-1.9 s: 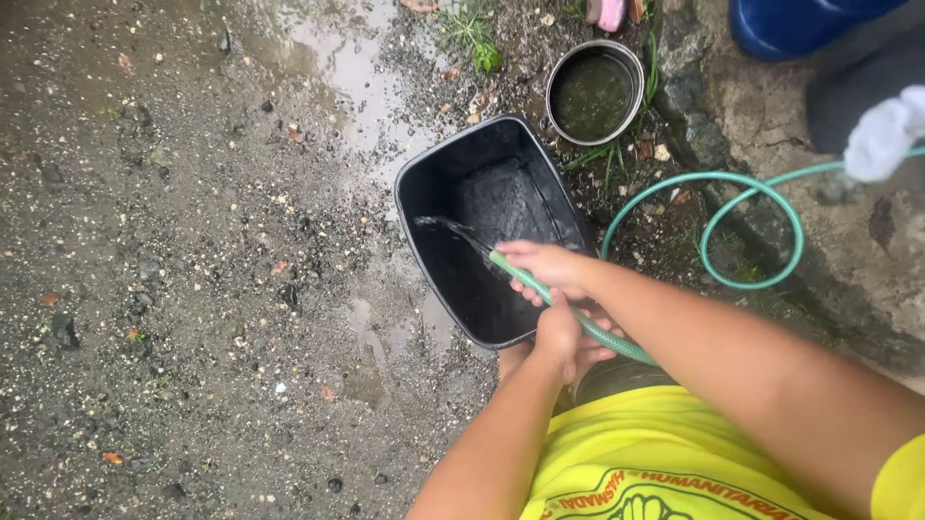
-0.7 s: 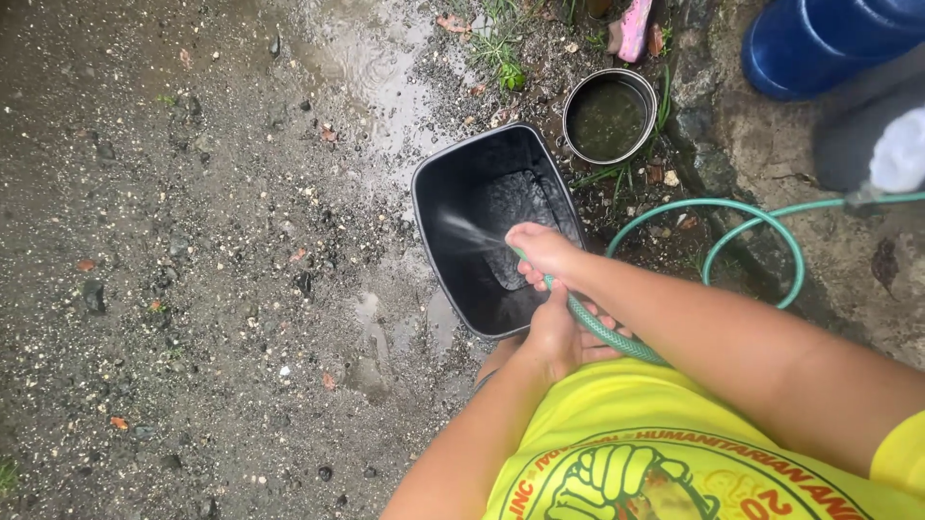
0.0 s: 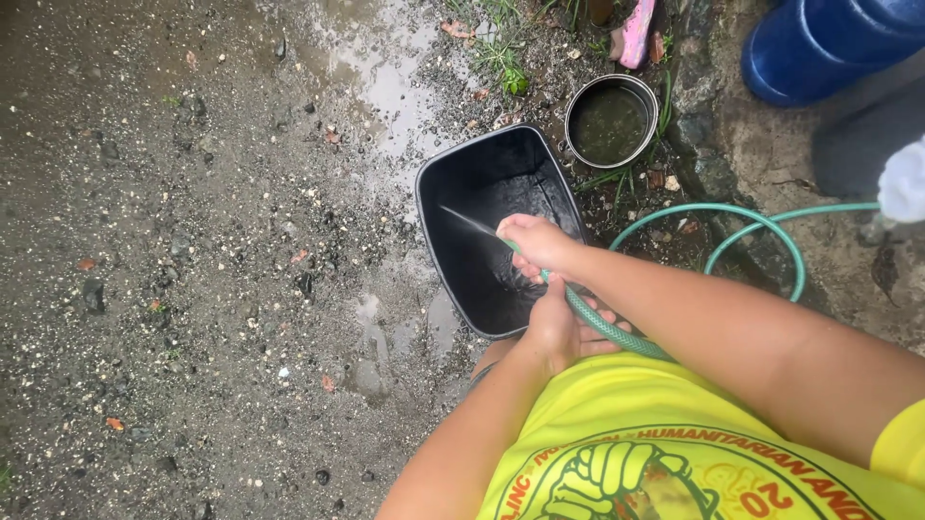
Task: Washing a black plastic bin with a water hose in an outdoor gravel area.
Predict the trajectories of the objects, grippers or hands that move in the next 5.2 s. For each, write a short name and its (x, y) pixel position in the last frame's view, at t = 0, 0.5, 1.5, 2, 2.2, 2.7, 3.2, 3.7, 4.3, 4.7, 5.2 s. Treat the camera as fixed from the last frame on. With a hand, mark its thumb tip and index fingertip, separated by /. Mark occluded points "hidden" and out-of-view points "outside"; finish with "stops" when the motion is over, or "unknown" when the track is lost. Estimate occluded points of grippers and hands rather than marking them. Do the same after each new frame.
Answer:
black plastic bin: (500, 227) (500, 227) (500, 227) (500, 227) (500, 227) (500, 227) (500, 227) (524, 206) (529, 193) stops
green garden hose: (596, 321) (593, 307) (558, 251) (562, 248) (562, 250) (566, 254) (610, 256) (595, 249) (582, 224) stops
left hand: (550, 274)/(589, 302) (547, 266)/(594, 293) (447, 215)/(438, 204) (448, 222)/(443, 209) (449, 221)/(445, 210) (457, 217)/(452, 202) (502, 213)/(491, 215) (475, 251)/(450, 253) (466, 243)/(449, 242) stops
right hand: (502, 233)/(497, 236) (498, 228)/(495, 231) (497, 198)/(492, 205) (504, 201)/(499, 207) (504, 204)/(499, 209) (504, 207)/(501, 214) (557, 186)/(554, 190) (554, 167)/(552, 166) (532, 145)/(532, 145) (524, 143)/(526, 144) (520, 153)/(522, 153)

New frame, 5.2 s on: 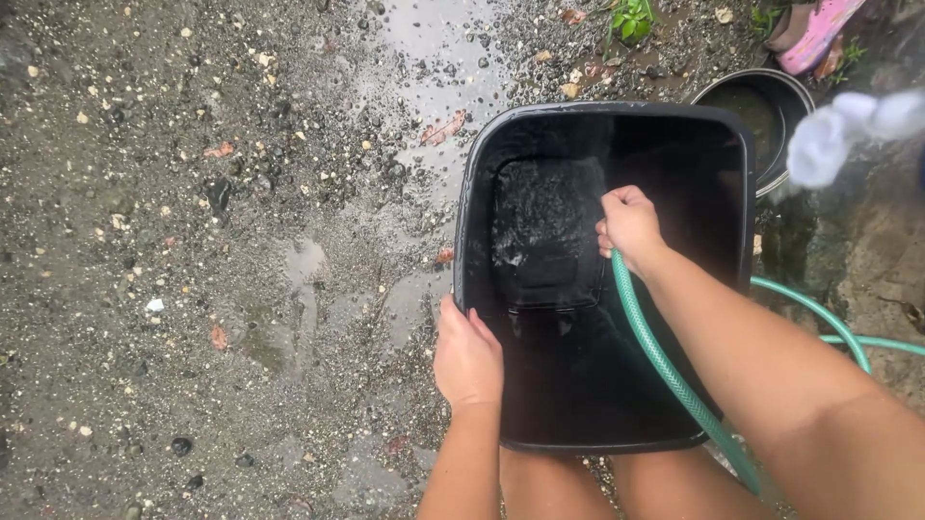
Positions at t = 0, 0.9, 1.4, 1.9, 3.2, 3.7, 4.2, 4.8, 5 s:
black plastic bin: (601, 277) (603, 262) (607, 265) (606, 262) (601, 261) (597, 267) (596, 266) (603, 261) (603, 257)
green garden hose: (646, 338) (592, 380) (591, 380) (585, 374) (577, 393) (592, 389) (616, 391) (588, 381) (585, 381)
right hand: (604, 199)/(605, 199) (518, 256)/(518, 258) (514, 251)/(513, 255) (515, 251)/(516, 253) (509, 285)/(510, 287) (522, 298)/(519, 289) (569, 325)/(548, 313) (534, 301)/(528, 302) (528, 302)/(523, 306)

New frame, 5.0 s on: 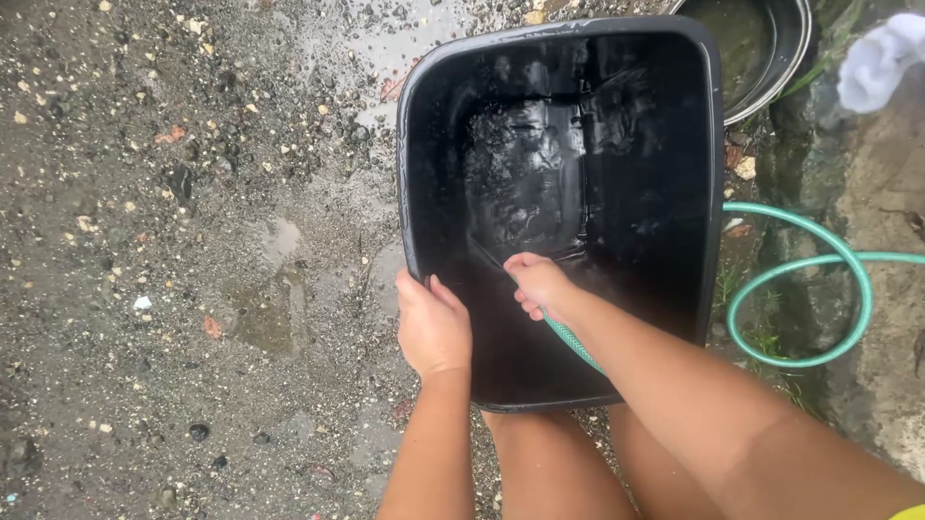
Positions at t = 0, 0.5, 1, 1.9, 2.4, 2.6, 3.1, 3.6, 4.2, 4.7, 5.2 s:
black plastic bin: (561, 214) (562, 217) (562, 220) (564, 216) (568, 216) (567, 219) (570, 217) (568, 214) (568, 217) (566, 236) (569, 237)
green garden hose: (572, 342) (569, 344) (567, 343) (564, 340) (564, 340) (567, 343) (577, 341) (593, 366) (624, 371) (652, 305) (611, 326)
right hand: (508, 266)/(504, 270) (503, 261)/(497, 264) (499, 257)/(494, 263) (495, 257)/(494, 259) (495, 259)/(495, 263) (500, 259)/(500, 260) (504, 255)/(504, 257) (521, 307)/(525, 307) (558, 269)/(558, 268) (600, 183)/(586, 182) (523, 228)/(503, 227)

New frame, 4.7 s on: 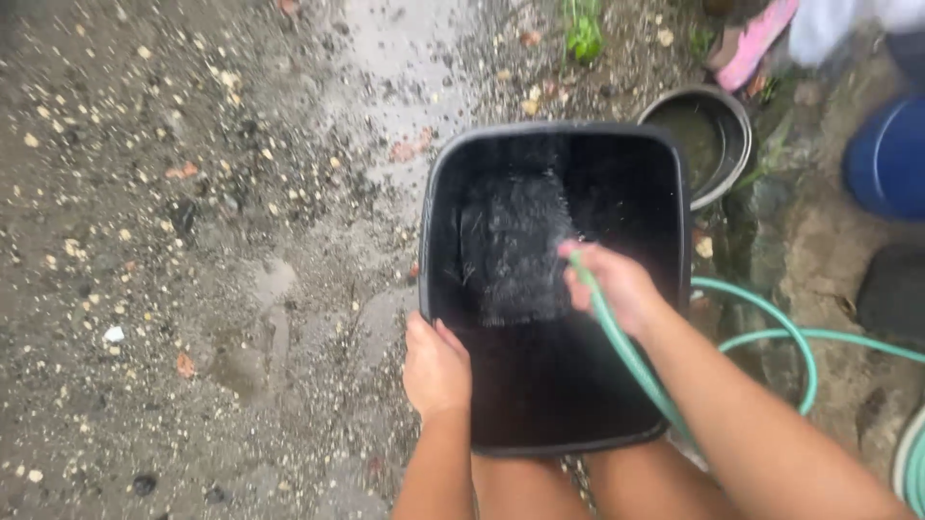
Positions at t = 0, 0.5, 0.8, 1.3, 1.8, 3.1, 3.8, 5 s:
black plastic bin: (555, 289) (558, 290) (562, 290) (560, 288) (560, 294) (579, 284) (581, 283) (579, 275)
green garden hose: (630, 357) (597, 375) (602, 360) (578, 343) (630, 366) (641, 337) (637, 339) (638, 322)
left hand: (442, 326)/(417, 317) (443, 323)/(419, 314) (445, 324)/(419, 314) (444, 326)/(420, 316) (447, 327)/(421, 319) (459, 324)/(434, 313) stops
right hand: (586, 244)/(572, 242) (519, 279)/(498, 277) (519, 244)/(510, 241) (494, 235)/(491, 237) (599, 215)/(593, 212) (591, 198)/(587, 200) (584, 198)/(583, 203) (576, 206)/(578, 200)

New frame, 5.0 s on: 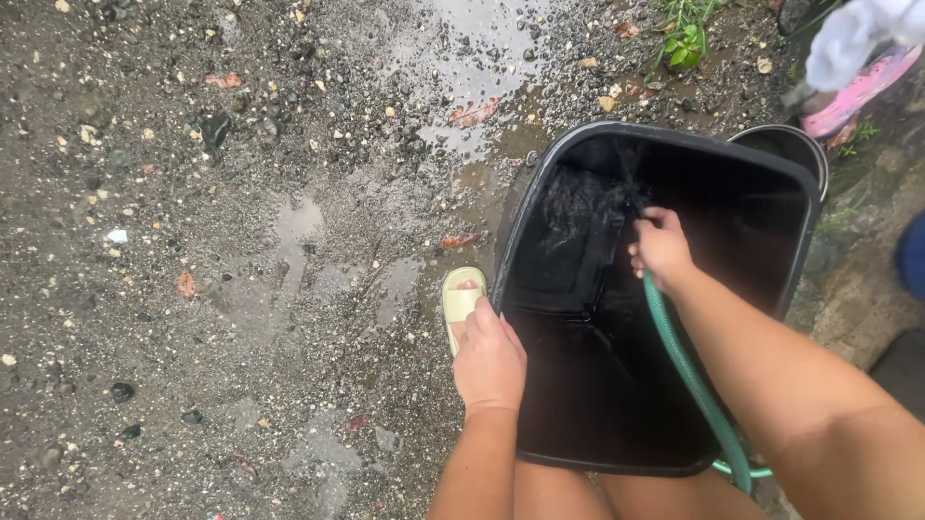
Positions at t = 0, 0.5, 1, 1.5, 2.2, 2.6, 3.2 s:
black plastic bin: (646, 300) (650, 280) (649, 277) (651, 275) (651, 279) (663, 288) (676, 299)
green garden hose: (676, 354) (701, 299) (689, 296) (685, 286) (684, 313) (652, 347) (675, 455)
right hand: (641, 221)/(642, 214) (638, 197)/(637, 172) (639, 206)/(638, 161) (638, 208)/(640, 167) (622, 210)/(621, 204) (592, 259)/(598, 263) (618, 325)/(613, 319)

